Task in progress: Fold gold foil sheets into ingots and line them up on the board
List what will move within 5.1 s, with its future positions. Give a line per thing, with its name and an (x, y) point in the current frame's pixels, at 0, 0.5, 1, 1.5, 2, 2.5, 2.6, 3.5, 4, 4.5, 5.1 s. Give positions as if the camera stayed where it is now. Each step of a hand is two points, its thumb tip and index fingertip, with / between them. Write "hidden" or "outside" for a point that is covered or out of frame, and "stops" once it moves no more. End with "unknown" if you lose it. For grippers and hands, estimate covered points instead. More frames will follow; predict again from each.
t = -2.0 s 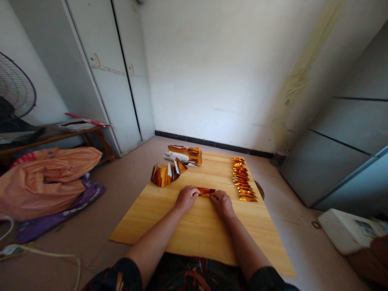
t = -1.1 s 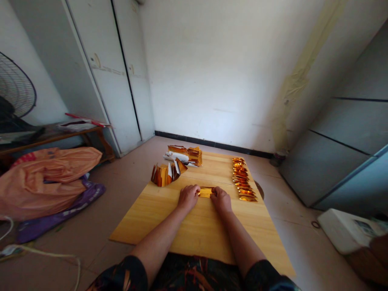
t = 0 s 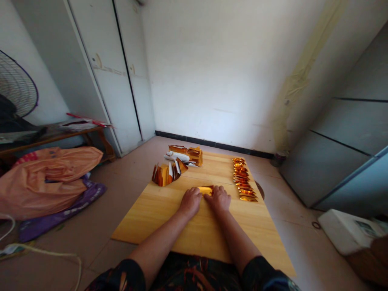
gold foil sheet with white backing: (206, 191) (206, 191) (205, 191) (205, 191) (204, 192) (205, 194) (205, 194) (206, 197) (205, 197) (206, 200) (205, 200)
left hand: (202, 197)/(202, 199) (201, 196)/(201, 198) (201, 199)/(203, 200) (197, 200)/(199, 202) (196, 196)/(202, 191) (199, 201)/(201, 202) (199, 201)/(200, 202) (196, 199)/(200, 197) (194, 201)/(201, 197) (195, 204)/(201, 204) (201, 200)/(199, 203)
right hand: (207, 194)/(213, 191) (215, 195)/(215, 194) (213, 192)/(216, 190) (212, 195)/(215, 188) (211, 195)/(208, 192) (211, 200)/(210, 201) (211, 199)/(210, 202) (213, 202)/(211, 198) (214, 203)/(212, 202) (214, 205)/(211, 208) (212, 202)/(212, 204)

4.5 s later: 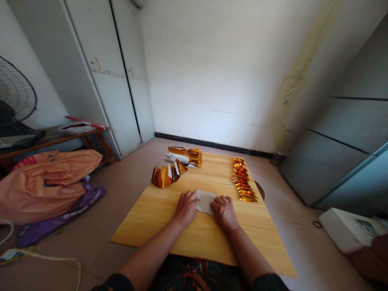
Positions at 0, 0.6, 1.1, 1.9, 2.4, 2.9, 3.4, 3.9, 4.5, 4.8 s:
left hand: (195, 205)/(200, 205) (200, 201)/(199, 204) (200, 200)/(200, 203) (198, 201)/(203, 192) (200, 201)/(200, 204) (201, 210)/(201, 207) (203, 211)/(204, 211) (202, 210)/(203, 213) (202, 213)/(204, 215) (201, 214)/(205, 214)
right hand: (214, 206)/(211, 209) (212, 203)/(212, 205) (212, 200)/(210, 191) (208, 203)/(206, 201) (208, 205)/(207, 205) (212, 212)/(209, 211) (211, 210)/(209, 211) (212, 208)/(210, 209) stops

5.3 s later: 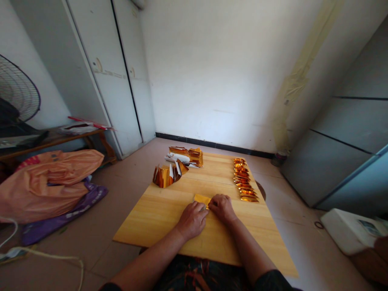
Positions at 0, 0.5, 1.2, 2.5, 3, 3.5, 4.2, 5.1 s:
left hand: (204, 218)/(210, 214) (204, 218)/(208, 214) (200, 208)/(200, 210) (197, 214)/(202, 213) (201, 212)/(201, 213) (200, 211)/(199, 214) (196, 218)/(201, 216) (197, 218)/(203, 215)
right hand: (212, 203)/(211, 206) (212, 205)/(211, 206) (212, 206)/(208, 208) (206, 216)/(203, 214) (204, 207)/(206, 212) (206, 214)/(204, 213) (204, 206)/(205, 208) (204, 205)/(205, 208)

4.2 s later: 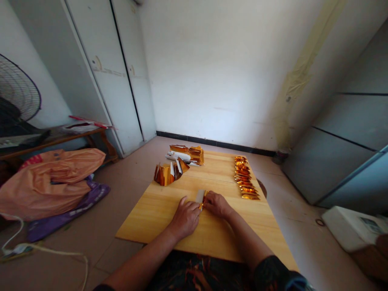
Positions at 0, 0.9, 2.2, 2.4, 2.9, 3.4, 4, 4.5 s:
left hand: (198, 215)/(203, 213) (198, 216)/(204, 212) (202, 213)/(202, 213) (198, 206)/(196, 209) (194, 202)/(194, 206) (196, 208)/(196, 210) (198, 210)/(196, 210) (199, 210)/(197, 210)
right hand: (205, 204)/(206, 206) (205, 203)/(206, 205) (209, 202)/(205, 202) (206, 204)/(206, 205) (203, 213)/(201, 212) (203, 211)/(204, 213) (207, 211)/(206, 213) (207, 207)/(209, 212)

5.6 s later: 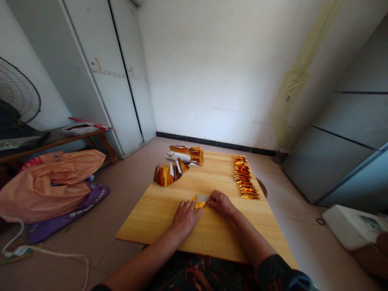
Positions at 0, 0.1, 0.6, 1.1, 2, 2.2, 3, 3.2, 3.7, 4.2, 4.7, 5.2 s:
left hand: (197, 212)/(199, 211) (197, 213)/(200, 210) (198, 214)/(202, 211) (197, 213)/(203, 207) (199, 211)/(203, 206) (203, 212)/(203, 208) (194, 204)/(197, 203) (193, 205)/(197, 204) (195, 208)/(197, 207) stops
right hand: (209, 202)/(209, 204) (209, 202)/(209, 203) (207, 202)/(209, 202) (207, 202)/(208, 201) (209, 203)/(208, 199) (210, 201)/(207, 199) (204, 217)/(201, 211) (204, 217)/(201, 210) (201, 211)/(200, 213) (200, 210)/(197, 214) (201, 207)/(200, 209) (201, 205)/(201, 207)

